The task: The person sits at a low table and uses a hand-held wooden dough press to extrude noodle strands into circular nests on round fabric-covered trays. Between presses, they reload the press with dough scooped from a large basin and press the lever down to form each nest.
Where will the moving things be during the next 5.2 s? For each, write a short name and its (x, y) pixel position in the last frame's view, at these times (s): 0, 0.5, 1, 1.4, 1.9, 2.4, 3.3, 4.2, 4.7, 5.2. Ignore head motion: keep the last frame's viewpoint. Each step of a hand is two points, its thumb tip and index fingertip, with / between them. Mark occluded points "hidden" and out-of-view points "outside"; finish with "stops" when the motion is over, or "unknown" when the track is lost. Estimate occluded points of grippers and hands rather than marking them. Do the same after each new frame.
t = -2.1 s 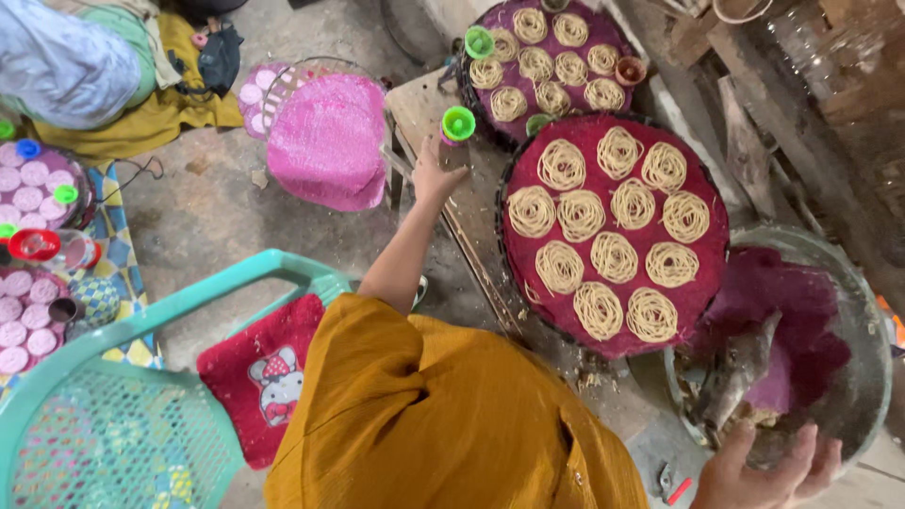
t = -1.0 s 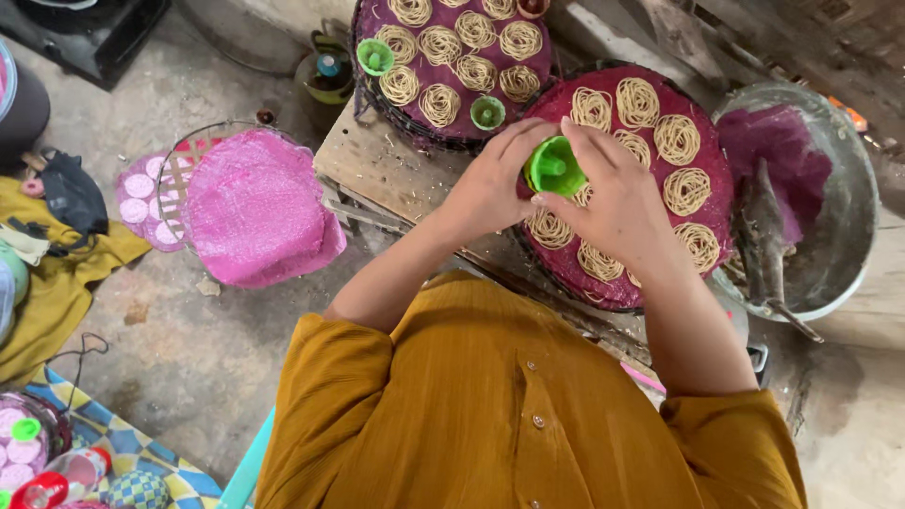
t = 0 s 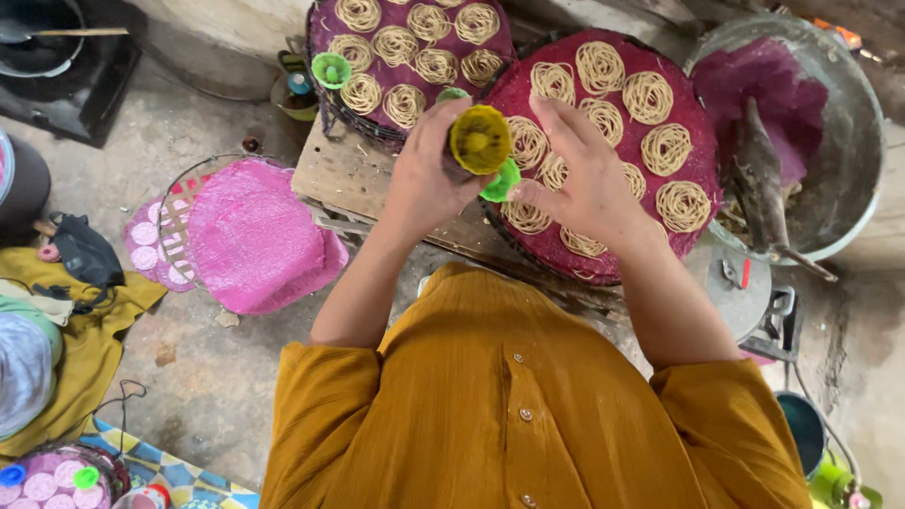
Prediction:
bright green plastic mold: (499, 181) (499, 181) (499, 181) (499, 181) (499, 181) (499, 181) (499, 181) (503, 184) (503, 98) (508, 99)
yellow plastic mold: (481, 139) (600, 196) (590, 200) (610, 215) (550, 249) (563, 248) stops
dark blue plastic mold: hidden hidden (598, 161) (583, 169) (551, 145) (597, 212) (722, 163) (736, 159) stops
pink plastic mold: hidden hidden (552, 192) (550, 195) (517, 179) (546, 226) (459, 113) (660, 43) stops
left hand: (491, 176)/(463, 103) (569, 233)/(599, 159) (559, 231)/(583, 150) (560, 226)/(561, 135) (531, 213)/(522, 122) (554, 257)/(577, 185) (488, 138)/(449, 66) (491, 169)/(479, 151) (482, 95)/(475, 89) (480, 92)/(463, 83)
right hand: (511, 195)/(539, 104) (582, 230)/(624, 159) (577, 236)/(606, 170) (607, 257)/(626, 179) (543, 281)/(548, 218) (557, 244)/(623, 181) (682, 163)/(741, 121) (682, 29)/(686, 18) (714, 112)/(730, 96) (776, 222)/(780, 213)

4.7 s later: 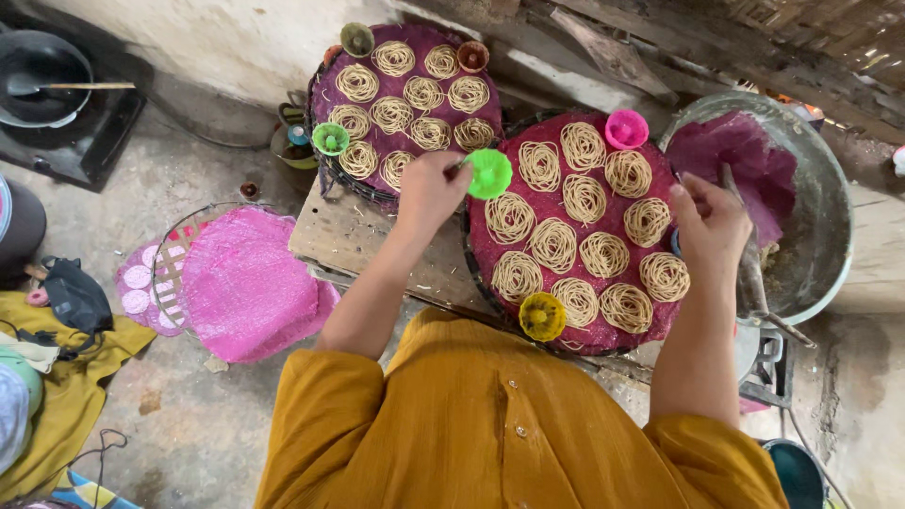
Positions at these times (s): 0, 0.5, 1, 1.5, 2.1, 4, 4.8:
bright green plastic mold: (488, 173) (492, 173) (492, 173) (403, 86) (334, 130) stops
yellow plastic mold: (542, 317) (542, 317) (542, 317) (513, 251) (449, 169) stops
dark blue plastic mold: (677, 242) (677, 242) (677, 242) (710, 78) (470, 32) stops
red-lined tray of noodle nests: (580, 233) (580, 233) (575, 232) (550, 113) (405, 91) (462, 95) (462, 95)
left hand: (469, 170)/(463, 163) (467, 165)/(451, 155) (469, 260)/(469, 228) (423, 207)/(415, 166) (370, 162)/(343, 136) (309, 283)/(296, 267) (266, 340)/(256, 350)
right hand: (679, 189)/(693, 174) (742, 289)/(745, 279) (718, 309)/(669, 288) (790, 278)/(734, 231) (833, 340)/(773, 302) unknown

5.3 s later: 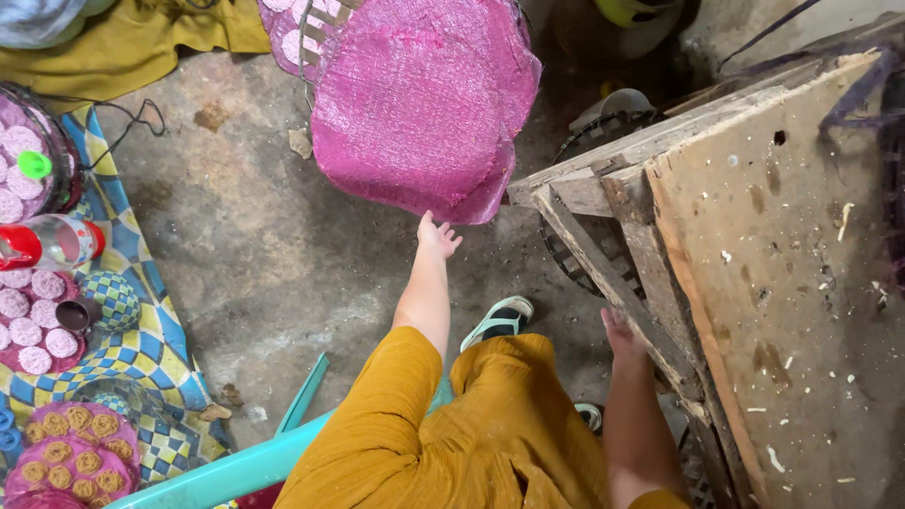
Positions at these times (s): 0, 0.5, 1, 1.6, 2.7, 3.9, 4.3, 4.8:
round woven bamboo tray: (587, 240) (600, 273) (615, 307) (483, 363) outside outside stops
round magenta mesh liner: (421, 106) (421, 106) (423, 90) (286, 118) hidden outside outside outside
left hand: (426, 196)/(431, 208) (406, 183)/(423, 189) (410, 149)/(418, 165) (33, 140)/(87, 125) unknown
right hand: (658, 297)/(632, 282) (666, 282)/(632, 249) (678, 357)/(669, 341) (591, 424)/(588, 400) outside outside outside outside

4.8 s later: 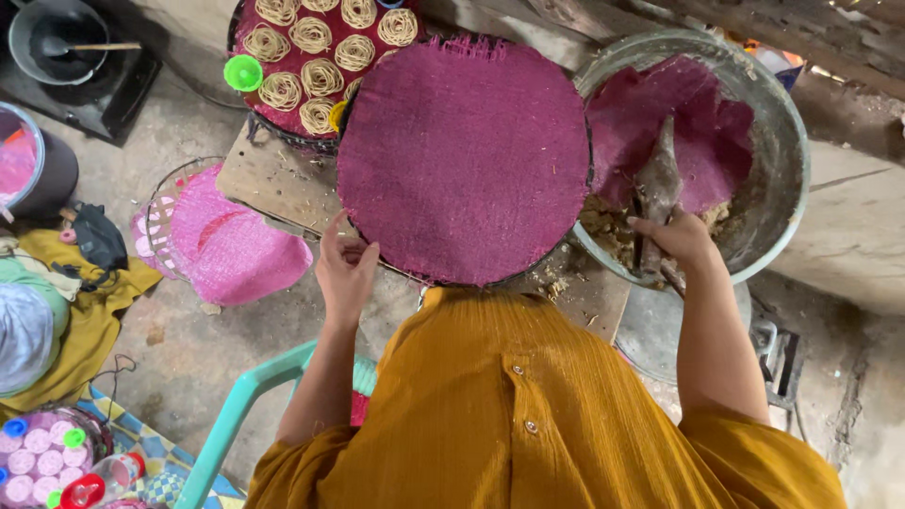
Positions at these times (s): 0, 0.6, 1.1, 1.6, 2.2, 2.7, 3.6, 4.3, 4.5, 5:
wooden dough press barrel half: (651, 191) (586, 217) (555, 196) (546, 196) (548, 222) (558, 223) (591, 191) (666, 222) (635, 195) (598, 77)
wooden dough press plunger half: (660, 181) (616, 182) (572, 176) (566, 181) (563, 211) (576, 216) (618, 178) (836, 215) outside (844, 127)
left hand: (374, 245)/(341, 212) (473, 15)/(541, 25) (453, 7)/outside outside (442, 41)/(503, 37) (576, 177)/(578, 194) (535, 188)/(535, 165) (631, 203)/(634, 192) (621, 188)/(616, 177) (643, 121)/(657, 86)
right hand: (630, 218)/(657, 217) (689, 275)/(633, 255) (636, 226)/(614, 270) (638, 245)/(630, 269) (630, 278)/(627, 281) (626, 286)/(624, 298) (643, 263)/(631, 266) (733, 218)/(792, 173) (880, 235)/outside (719, 212)/(732, 204)

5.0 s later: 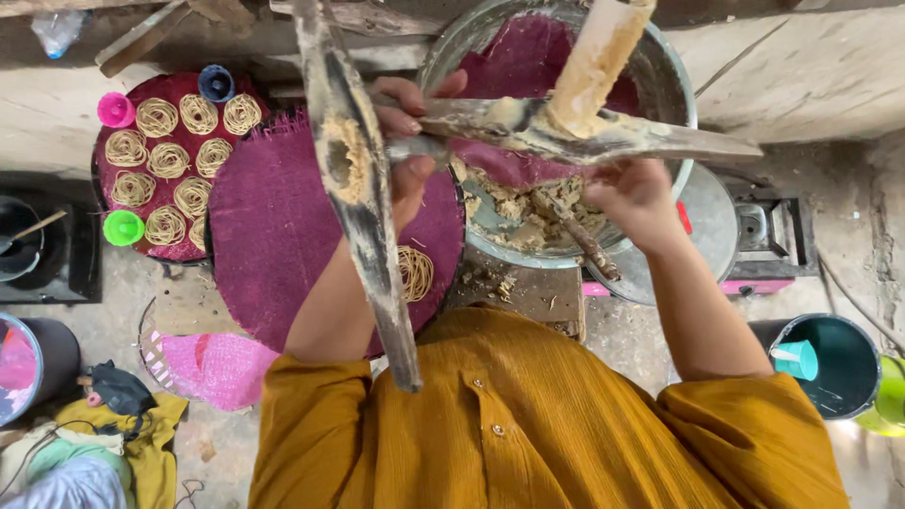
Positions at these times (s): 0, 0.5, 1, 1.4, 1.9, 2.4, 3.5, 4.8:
wooden dough press barrel half: (346, 163) (346, 150) (373, 151) (369, 152) (287, 200) (536, 181) (527, 140) (518, 150)
wooden dough press plunger half: (573, 130) (528, 123) (525, 123) (526, 131) (421, 260) (493, 252) (516, 217) hidden
wooden-handled dough spatula: (577, 236) (617, 213) (654, 239) (589, 243) (668, 205) (725, 111) (672, 113) (595, 150)
left hand: (433, 163)/(421, 131) (433, 146)/(413, 119) (455, 144)/(428, 116) (453, 151)/(428, 120) (373, 232)/(374, 188) (507, 190)/(513, 161) (514, 144)/(510, 122) (513, 156)/(508, 124)
right hand: (605, 165)/(617, 149) (628, 221)/(623, 221) (601, 247)/(604, 250) (588, 247)/(586, 250) (703, 226)/(680, 208) (654, 161)/(654, 113) (627, 137)/(666, 102) (616, 137)/(630, 120)

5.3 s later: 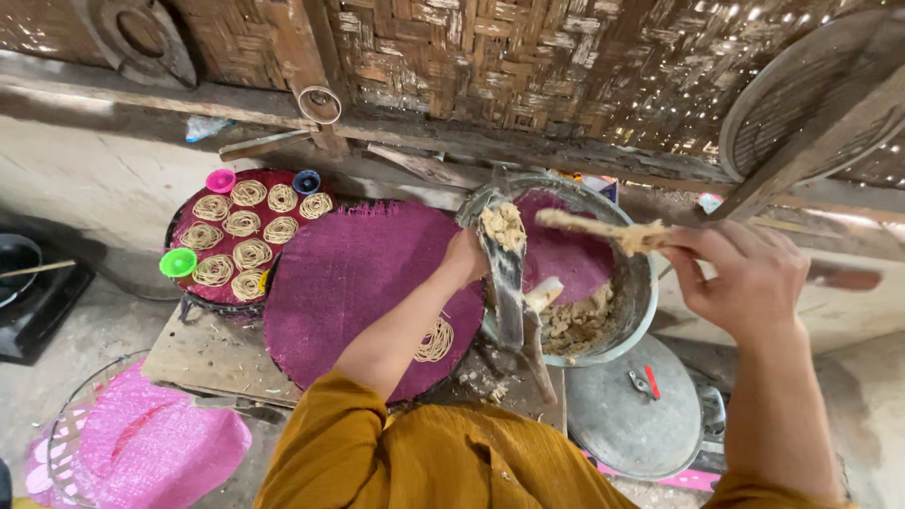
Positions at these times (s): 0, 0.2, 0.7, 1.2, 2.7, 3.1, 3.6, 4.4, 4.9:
wooden dough press barrel half: (503, 243) (550, 262) (524, 248) (522, 247) (423, 328) (410, 336) (405, 334) (403, 338) (412, 351)
wooden dough press plunger half: (533, 328) (539, 314) (548, 339) (532, 332) (435, 296) (459, 290) (442, 292) (435, 313) (447, 333)
wooden-handled dough spatula: (679, 243) (571, 240) (589, 270) (588, 290) (488, 388) stops
left hand: (516, 254)/(507, 235) (536, 254)/(531, 238) (514, 243)/(510, 234) (516, 245)/(510, 233) (428, 349)/(425, 326) (358, 344)/(387, 241) (309, 232)/(326, 196) (261, 251)/(286, 260) (293, 268)/(314, 278)
right hand: (653, 249)/(656, 243) (591, 256)/(595, 250) (599, 281)/(610, 277) (600, 300)/(606, 296) (448, 380)/(445, 310) (511, 385)/(457, 349) (514, 329)/(475, 345) (541, 377)/(525, 363) (543, 393)/(527, 381)

